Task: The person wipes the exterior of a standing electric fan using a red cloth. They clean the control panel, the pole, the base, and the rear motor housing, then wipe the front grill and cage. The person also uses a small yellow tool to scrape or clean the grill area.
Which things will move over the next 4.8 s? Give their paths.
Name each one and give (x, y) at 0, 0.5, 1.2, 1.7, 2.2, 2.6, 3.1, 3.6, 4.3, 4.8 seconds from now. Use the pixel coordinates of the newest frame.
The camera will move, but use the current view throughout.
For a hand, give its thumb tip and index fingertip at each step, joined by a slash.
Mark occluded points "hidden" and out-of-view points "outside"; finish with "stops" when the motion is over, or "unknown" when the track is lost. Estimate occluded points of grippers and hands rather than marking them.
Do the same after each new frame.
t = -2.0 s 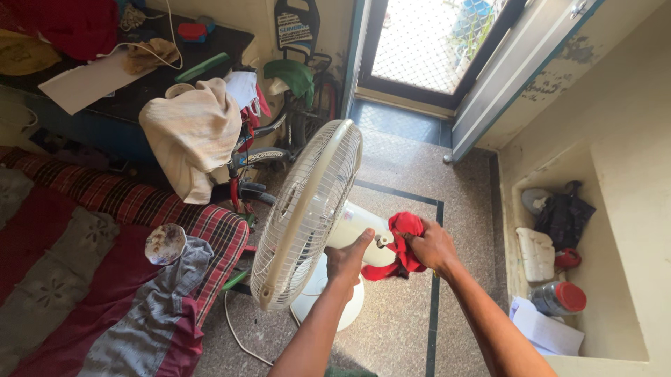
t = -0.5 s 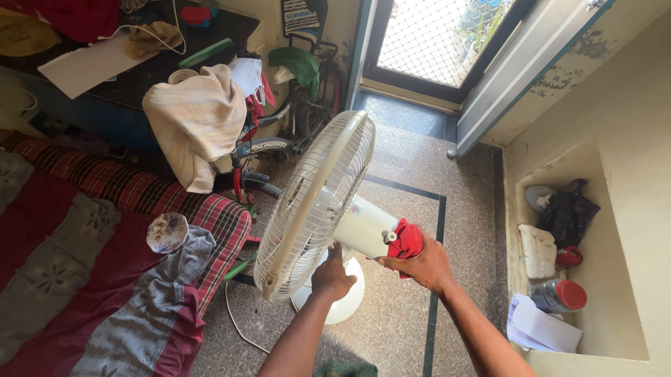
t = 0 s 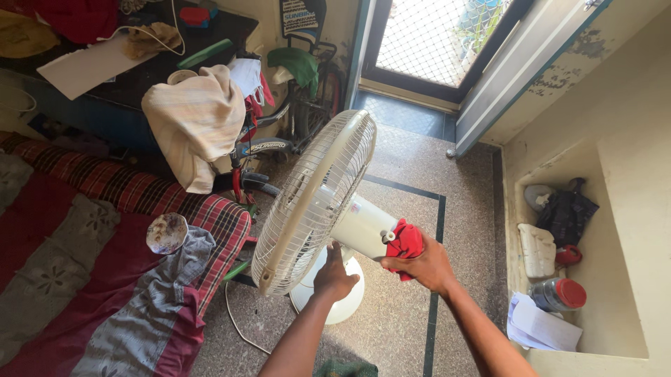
white standing fan: (325, 209) (324, 208) (319, 214) (321, 217) (313, 213) (319, 214) (320, 216) (314, 215) (313, 220) (322, 213)
red cloth: (404, 244) (406, 241) (403, 236) (444, 206) (372, 229) (372, 236) (423, 233) (399, 241) (405, 267) (395, 255)
left hand: (357, 277)/(331, 240) (346, 236)/(344, 242) (370, 229)/(348, 242) (358, 263)/(354, 260) (339, 270)/(337, 254) (358, 275)/(341, 242) (380, 255)/(376, 207) (367, 231)/(373, 205) (353, 234)/(369, 211) (354, 285)/(367, 259)
right hand: (384, 264)/(402, 238) (399, 239)/(407, 233) (396, 227)/(403, 228) (463, 198)/(453, 189) (368, 284)/(360, 251) (392, 300)/(379, 270) (423, 233)/(424, 212) (387, 280)/(387, 235) (386, 256)/(409, 227) (376, 263)/(404, 225)

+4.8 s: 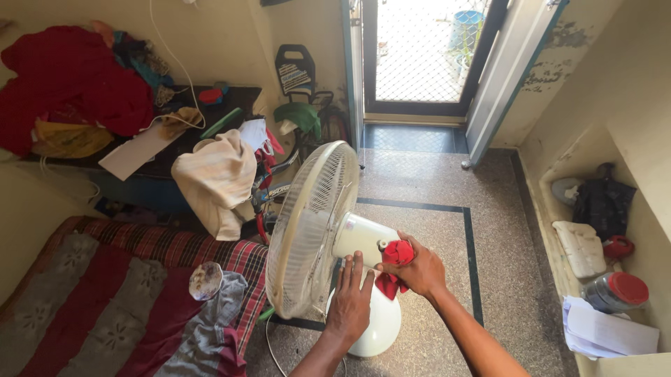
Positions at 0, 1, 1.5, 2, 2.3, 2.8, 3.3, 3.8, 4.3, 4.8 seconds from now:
white standing fan: (322, 232) (327, 254) (332, 245) (324, 243) (325, 235) (332, 237) (328, 232) (312, 243) (310, 244) (308, 247)
red cloth: (394, 262) (355, 217) (352, 264) (355, 245) (369, 239) (368, 262) (452, 293) (445, 264) (380, 228) (350, 209)
left hand: (360, 295)/(369, 269) (338, 229)/(318, 191) (337, 228)/(320, 191) (321, 223)/(309, 192) (328, 222)/(294, 191) (330, 217)/(296, 189) (370, 271)/(360, 269) (404, 256)/(346, 274) (396, 254)/(341, 265) (393, 257)/(337, 273)
right hand: (376, 270)/(400, 233) (350, 219)/(360, 207) (358, 307)/(343, 287) (352, 274)/(347, 231) (376, 270)/(371, 229) (372, 313)/(354, 277) (472, 313)/(480, 285) (464, 284)/(449, 244) (401, 236)/(371, 206) (358, 214)/(339, 192)

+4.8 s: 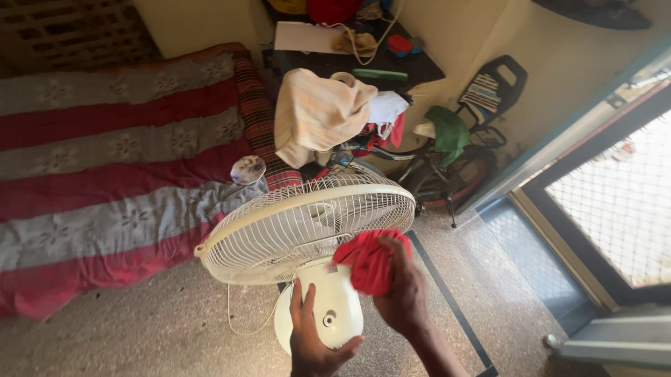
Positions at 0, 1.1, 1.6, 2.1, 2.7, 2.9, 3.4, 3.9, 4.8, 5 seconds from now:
white standing fan: (312, 243) (294, 232) (306, 251) (319, 241) (328, 236) (327, 238) (311, 241) (299, 237) (325, 235) (341, 246)
red cloth: (372, 260) (394, 223) (367, 190) (418, 208) (386, 196) (392, 197) (387, 282) (359, 308) (332, 318) (328, 324)
left hand: (360, 339)/(307, 288) (344, 319)/(324, 313) (342, 291)/(286, 286) (310, 273)/(287, 266) (320, 186)/(315, 179) (319, 186)/(314, 179) (351, 303)/(286, 340) (354, 300)/(291, 304) (343, 316)/(287, 284) (332, 329)/(286, 277)
right hand: (374, 272)/(380, 237) (413, 245)/(407, 186) (389, 202)/(370, 159) (413, 202)/(415, 181) (382, 189)/(380, 169) (389, 191)/(384, 167) (371, 277)/(354, 250) (332, 305)/(317, 288) (313, 310)/(317, 289) (309, 309)/(319, 289)

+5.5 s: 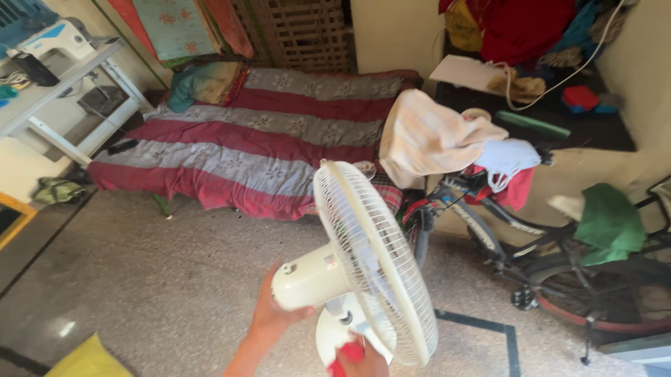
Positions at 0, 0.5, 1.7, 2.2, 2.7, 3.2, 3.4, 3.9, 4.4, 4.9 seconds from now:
white standing fan: (365, 267) (356, 269) (352, 308) (366, 289) (366, 289) (366, 289) (376, 284) (371, 291) (378, 277) (322, 287)
red cloth: (349, 359) (452, 363) outside outside (408, 334) (436, 310) (424, 252) (405, 245) (448, 308) (443, 308)
left hand: (314, 312)/(289, 269) (344, 299)/(321, 297) (331, 317)/(328, 315) (291, 361)/(287, 354) (424, 364)/(417, 350) (399, 289)/(372, 237) (396, 279)/(360, 211) (384, 257)/(357, 208) (324, 274)/(306, 259) (311, 308)/(318, 307)
right hand: (337, 345)/(351, 324) (434, 339)/(446, 318) outside/(395, 360) (484, 363)/(485, 374) (458, 374)/(449, 330) (433, 304)/(429, 308) (419, 260)/(417, 248) (397, 292)/(404, 288) (445, 290)/(439, 292) (441, 311)/(436, 301)

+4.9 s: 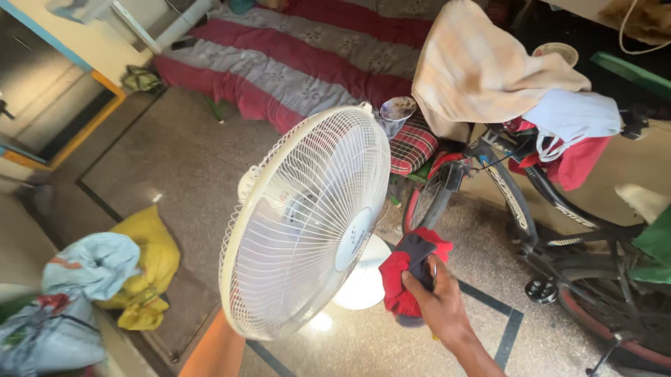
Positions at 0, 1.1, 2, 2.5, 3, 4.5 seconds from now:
white standing fan: (306, 222) (306, 238) (314, 245) (314, 245) (299, 260) (337, 235)
red cloth: (411, 272) (361, 300) (321, 343) (291, 364) (240, 285) (294, 219)
small yellow screwdriver: hidden hidden hidden (416, 351) (408, 281) (401, 171)
left hand: (284, 240)/(294, 240) (289, 224)/(290, 223) (350, 355)/(317, 281) (286, 242)/(295, 211) (316, 180)/(307, 162) (367, 162)/(359, 164)
right hand: (404, 275)/(409, 263) (356, 323)/(364, 294) (341, 369)/(339, 287) (412, 320)/(407, 291) (419, 269)/(415, 238) (399, 172)/(392, 165)

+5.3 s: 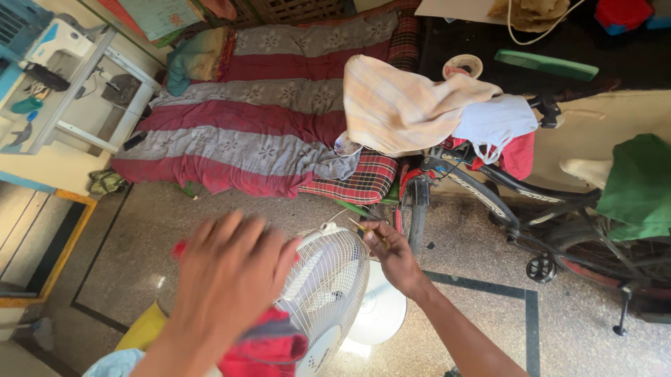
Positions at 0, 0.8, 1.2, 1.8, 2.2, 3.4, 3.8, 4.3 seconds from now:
white standing fan: (317, 293) (317, 293) (317, 293) (304, 309) (303, 310) (295, 301) (303, 294) (302, 291)
red cloth: (262, 343) (200, 374) (172, 364) stops
small yellow screwdriver: (364, 228) (354, 233) (373, 231) (352, 224) (353, 226) (330, 211) (302, 223) (290, 221)
left hand: (293, 250)/(267, 255) (198, 278)/(191, 273) (274, 258)/(260, 241) (326, 237)/(318, 228) (324, 237)/(319, 230) (322, 215)/(325, 215) (327, 211)/(332, 213) (329, 223)/(337, 212)
right hand: (366, 236)/(358, 232) (356, 239)/(351, 238) (369, 234)/(363, 223) (359, 230)/(350, 223) (355, 228)/(346, 224) (350, 212)/(326, 187) (322, 227)/(296, 200) (318, 227)/(289, 208)

